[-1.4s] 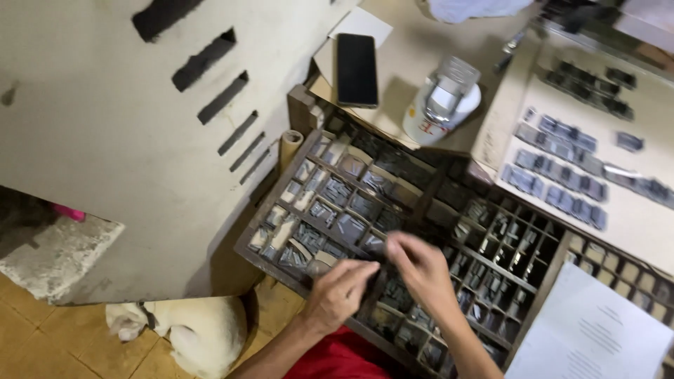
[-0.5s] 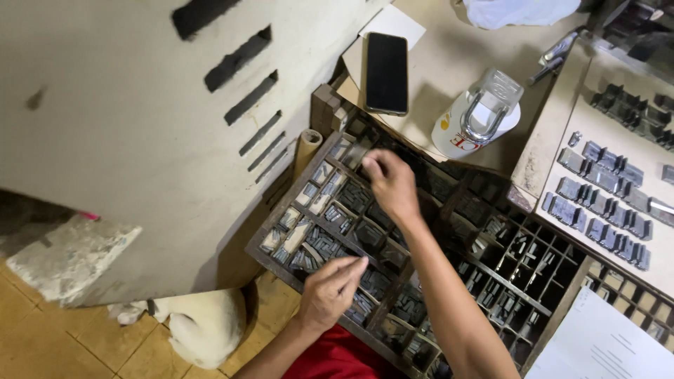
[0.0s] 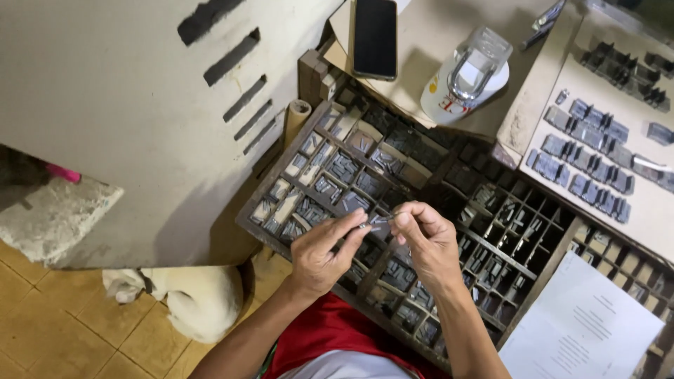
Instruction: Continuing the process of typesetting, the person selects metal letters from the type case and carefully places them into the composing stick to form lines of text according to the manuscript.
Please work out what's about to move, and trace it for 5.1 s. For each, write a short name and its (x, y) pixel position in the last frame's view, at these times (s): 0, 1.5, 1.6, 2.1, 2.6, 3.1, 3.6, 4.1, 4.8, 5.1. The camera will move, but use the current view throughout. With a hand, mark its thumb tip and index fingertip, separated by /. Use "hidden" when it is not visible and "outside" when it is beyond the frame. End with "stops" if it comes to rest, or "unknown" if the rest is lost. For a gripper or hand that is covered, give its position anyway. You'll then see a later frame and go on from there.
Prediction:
left hand: (370, 227)/(368, 211) (398, 271)/(412, 259) (391, 275)/(405, 268) (373, 244)/(383, 243) (384, 250)/(385, 246) (406, 280)/(417, 276) (415, 279)/(423, 275) (435, 294)/(449, 288) (383, 307)/(398, 307) (377, 302)/(391, 304)
right hand: (398, 212)/(394, 218) (398, 274)/(399, 256) (397, 282)/(400, 261) (438, 260)/(433, 250) (451, 264)/(447, 266) (442, 308)/(441, 296) (448, 299)/(446, 293) (455, 308)/(457, 302) (401, 277)/(400, 273) (386, 264)/(383, 265)

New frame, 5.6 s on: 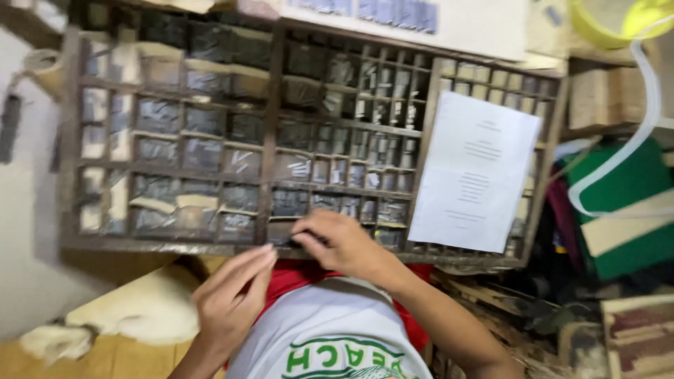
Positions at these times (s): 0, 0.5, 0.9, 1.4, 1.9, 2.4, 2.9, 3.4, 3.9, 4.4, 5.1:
short row of metal type: hidden (308, 236) hidden hidden hidden (296, 237) (332, 228) (339, 235) hidden hidden (328, 240)
left hand: (272, 261)/(274, 255) (307, 242)/(300, 222) (290, 233)/(303, 224) (293, 235)/(295, 230) (294, 238)/(300, 233) (299, 236)/(295, 225) (330, 229)/(336, 219) (334, 237)/(342, 229) (317, 234)/(328, 221) (318, 230)/(325, 225) (327, 241)/(333, 223)
right hand: (293, 239)/(290, 232) (313, 234)/(303, 224) (365, 205)/(359, 178) (369, 194)/(366, 188) (362, 205)/(360, 207) (356, 231)/(353, 226) (367, 224)/(371, 212) (351, 234)/(346, 228) (356, 199)/(351, 190) (351, 190)/(350, 184) (377, 233)/(372, 221)

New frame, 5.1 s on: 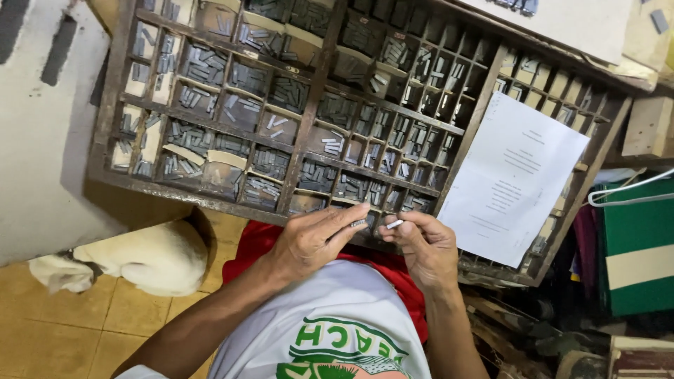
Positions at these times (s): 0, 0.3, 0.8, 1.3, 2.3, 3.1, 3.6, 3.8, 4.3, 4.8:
left hand: (357, 224)/(369, 207) (363, 229)/(374, 212) (371, 236)/(375, 220) (378, 241)/(384, 223) (284, 194)/(286, 190) (358, 222)/(365, 192) (356, 215)/(359, 198) (362, 216)/(366, 197) (355, 220)/(361, 200) (354, 221)/(362, 202)
right hand: (403, 227)/(401, 213) (401, 226)/(397, 216) (385, 227)/(378, 224) (392, 232)/(388, 226) (313, 210)/(316, 215) (380, 213)/(374, 208) (377, 219)/(377, 212) (393, 220)/(392, 219) (368, 217)/(362, 220) (367, 219)/(360, 221)

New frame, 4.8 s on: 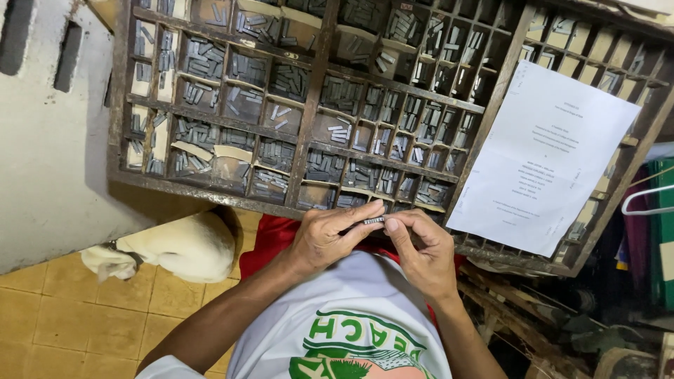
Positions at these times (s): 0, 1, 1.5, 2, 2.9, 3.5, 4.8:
short row of metal type: (374, 221) (375, 218) (381, 216) (396, 215) (468, 195) (550, 172) outside
left hand: (376, 222)/(383, 202) (378, 220)/(385, 199) (379, 219)/(392, 195) (380, 221)/(396, 197) (381, 226)/(405, 202) (326, 178)/(319, 149) (334, 171)/(334, 142)
right hand: (389, 219)/(382, 221) (398, 220)/(389, 215) (383, 222)/(392, 205) (395, 222)/(405, 215) (398, 227)/(404, 221) (543, 185)/(568, 167) outside

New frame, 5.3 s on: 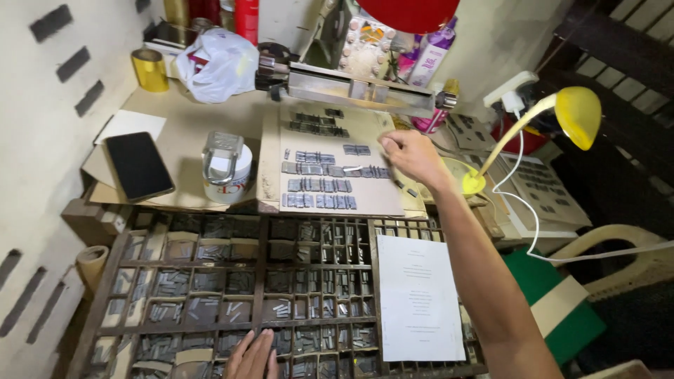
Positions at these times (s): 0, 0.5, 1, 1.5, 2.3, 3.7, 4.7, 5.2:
flat grey metal spacer: (399, 183) (400, 171) (373, 151) (368, 150) hidden (367, 146) stops
small metal type piece: hidden hidden hidden hidden hidden hidden (298, 308) (321, 331)
left hand: (277, 357)/(274, 330) (277, 356)/(274, 328) (279, 359)/(278, 332) (277, 360)/(275, 335) (268, 354)/(271, 335) (266, 360)/(277, 342) outside (314, 342)/(315, 329)
right hand: (384, 145)/(381, 149) (402, 174)/(401, 178) (375, 152)/(371, 156) (368, 143)/(364, 146) (398, 165)/(395, 171) (361, 350)/(357, 348) (300, 310)/(301, 308) (328, 332)/(326, 334)

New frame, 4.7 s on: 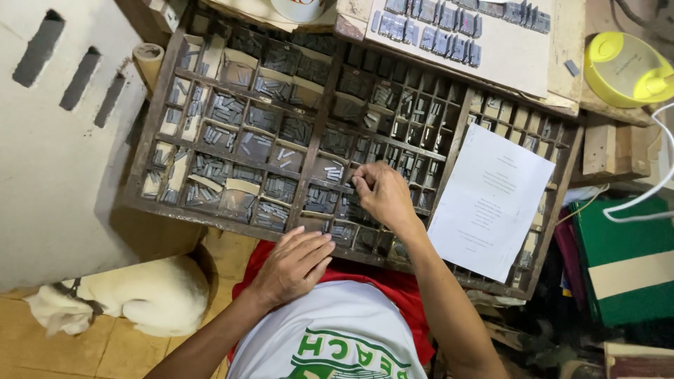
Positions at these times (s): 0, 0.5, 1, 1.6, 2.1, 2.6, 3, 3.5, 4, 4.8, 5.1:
flat grey metal spacer: (571, 67) (571, 67) (571, 67) (571, 67) (571, 67) (571, 67) (571, 67) (600, 17) outside hidden hidden
small metal type piece: (354, 179) (376, 211) (384, 213) (395, 211) outside outside outside outside outside hidden hidden
left hand: (331, 260)/(337, 246) (366, 219)/(370, 207) (369, 223)/(383, 218) (374, 221)/(389, 207) (328, 195)/(334, 168) (327, 189)/(335, 167) (326, 196)/(333, 170) (322, 198)/(330, 173) (320, 202)/(327, 176) (325, 195)/(333, 187) (313, 209)/(325, 202)
right hand: (355, 182)/(356, 180) (382, 214)/(379, 215) (389, 217)/(385, 218) (405, 210)/(397, 200) outside outside outside (604, 11)/(586, 29) outside (445, 279)/(438, 279) (439, 288)/(432, 292)

